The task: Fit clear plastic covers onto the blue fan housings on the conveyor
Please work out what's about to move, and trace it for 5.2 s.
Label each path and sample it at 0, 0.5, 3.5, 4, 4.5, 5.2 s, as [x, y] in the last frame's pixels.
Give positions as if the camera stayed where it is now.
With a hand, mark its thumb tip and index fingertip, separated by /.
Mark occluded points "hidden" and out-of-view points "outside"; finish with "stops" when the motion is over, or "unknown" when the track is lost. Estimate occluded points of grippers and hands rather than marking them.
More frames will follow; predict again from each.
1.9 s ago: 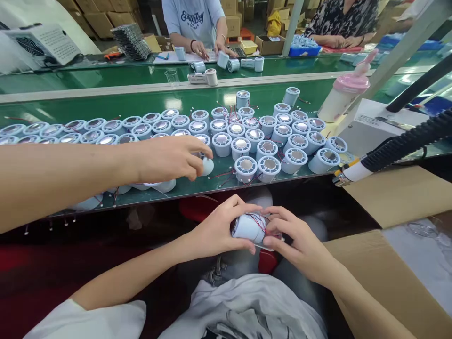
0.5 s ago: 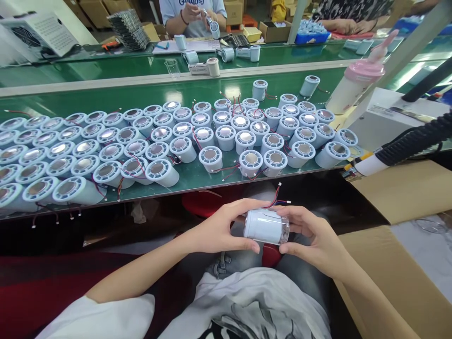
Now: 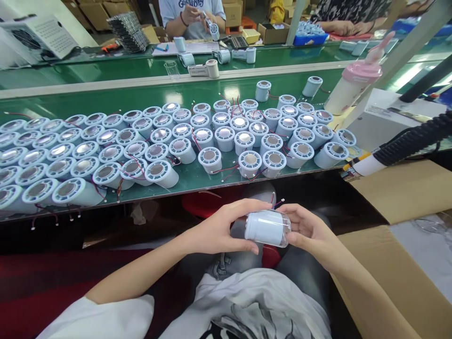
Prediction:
blue fan housing: [210, 160] [210, 160] [200, 155] [257, 218] [263, 217] [270, 219]
clear plastic cover: hidden hidden [350, 216] [277, 206] [284, 222] [281, 222]
right hand: [282, 235]/[277, 214] [286, 213]/[276, 221] [349, 219]/[333, 200] [285, 219]/[271, 214] [272, 229]/[281, 235] [283, 238]/[279, 220]

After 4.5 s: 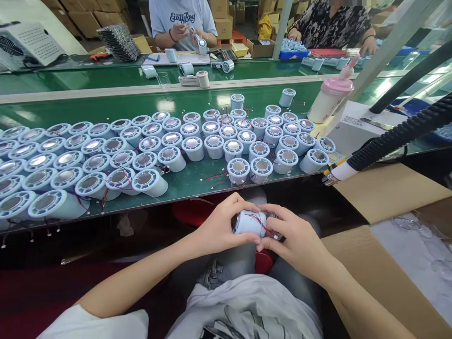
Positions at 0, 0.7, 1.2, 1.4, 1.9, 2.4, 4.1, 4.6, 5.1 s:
blue fan housing: [250, 225] [257, 226] [257, 234] [257, 236] [258, 237] [261, 237] hidden hidden hidden
clear plastic cover: [272, 229] [269, 229] [270, 236] [270, 238] [270, 238] [274, 239] hidden hidden hidden
blue fan housing: [238, 171] [238, 171] [238, 171] [238, 171] [238, 171] [238, 171] [238, 171] [233, 175] [230, 166]
left hand: [262, 242]/[260, 213] [258, 246]/[265, 208] [256, 265]/[267, 213] [254, 265]/[267, 214] [250, 267]/[267, 217] [254, 265]/[272, 221] unknown
right hand: [260, 236]/[269, 241] [271, 245]/[266, 227] [272, 253]/[269, 224] [273, 248]/[269, 224] [275, 225]/[269, 227] [274, 213]/[262, 241] unknown

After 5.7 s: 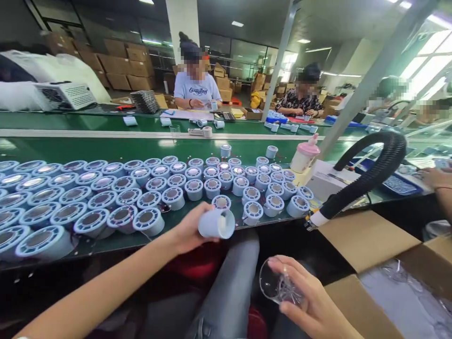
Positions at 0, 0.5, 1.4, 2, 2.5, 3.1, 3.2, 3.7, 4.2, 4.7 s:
blue fan housing: [216, 224] [255, 270] [266, 260] [271, 269] [300, 232] [289, 261] [290, 265] [292, 272] [292, 278] [293, 284]
clear plastic cover: [280, 282] [278, 265] [279, 260] [284, 268] [311, 238] [304, 263] [306, 266] [306, 273] [308, 279] [311, 285]
left hand: [218, 208]/[227, 222] [265, 265]/[270, 260] [272, 276]/[272, 240] [271, 296]/[277, 242] [310, 228]/[307, 217] [291, 281]/[299, 242] [292, 287]/[301, 245] [288, 295]/[302, 248] [283, 303]/[305, 253] [290, 304]/[308, 260]
right hand: [281, 300]/[270, 266] [275, 281]/[272, 273] [282, 281]/[276, 252] [287, 285]/[282, 254] [310, 244]/[311, 235] [304, 279]/[302, 252] [307, 280]/[303, 254] [314, 262]/[302, 265] [310, 252]/[294, 282] [308, 256]/[298, 306]

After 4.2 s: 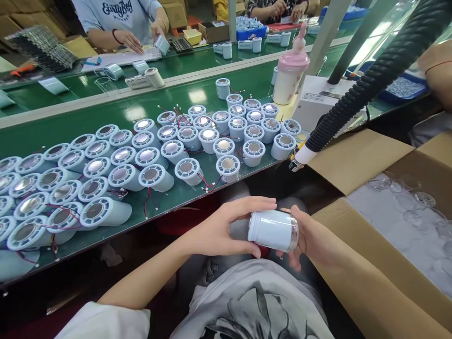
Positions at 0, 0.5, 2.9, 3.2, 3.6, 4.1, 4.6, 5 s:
blue fan housing: [189, 171] [189, 171] [168, 161] [198, 195] [246, 224] [240, 237] [253, 224] [251, 222]
clear plastic cover: hidden hidden hidden hidden [324, 198] [263, 216] [265, 224] [265, 223]
left hand: [259, 261]/[279, 210] [266, 263]/[282, 217] [178, 155]/[181, 151] [203, 166]/[215, 181] [255, 193]/[259, 215] [253, 229]/[254, 231] [257, 248]/[264, 206] [254, 249]/[257, 200]
right hand: [288, 203]/[272, 234] [286, 207]/[277, 256] unknown

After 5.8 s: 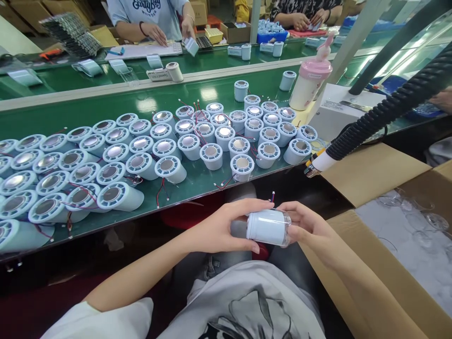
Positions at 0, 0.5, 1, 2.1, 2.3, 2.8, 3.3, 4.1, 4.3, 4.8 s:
blue fan housing: [211, 156] [211, 156] [211, 156] [211, 156] [211, 156] [211, 156] [209, 157] [258, 217] [265, 220] [263, 222]
right hand: [283, 227]/[276, 214] [284, 210]/[277, 226] [287, 207]/[270, 243] [351, 213]/[338, 210] [435, 243]/[437, 243] unknown

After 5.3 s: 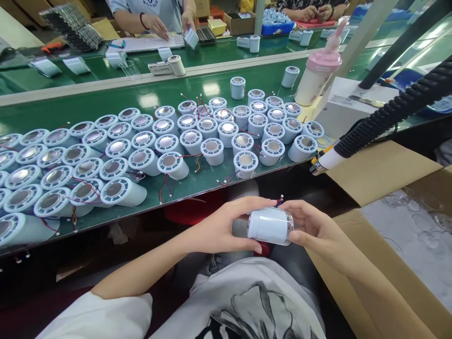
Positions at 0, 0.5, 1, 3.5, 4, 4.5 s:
blue fan housing: [212, 152] [212, 152] [212, 152] [205, 141] [254, 219] [256, 224]
clear plastic cover: hidden hidden hidden [374, 213] [286, 212] [280, 223]
left hand: [264, 257]/[278, 204] [264, 263]/[280, 211] [263, 263]/[283, 217] [210, 157]/[202, 137] [252, 198]/[263, 205] [265, 219]/[267, 218]
right hand: [285, 234]/[279, 212] [288, 213]/[278, 220] [284, 205]/[277, 251] [372, 210]/[343, 194] [277, 225]/[265, 201] [274, 233]/[273, 234]

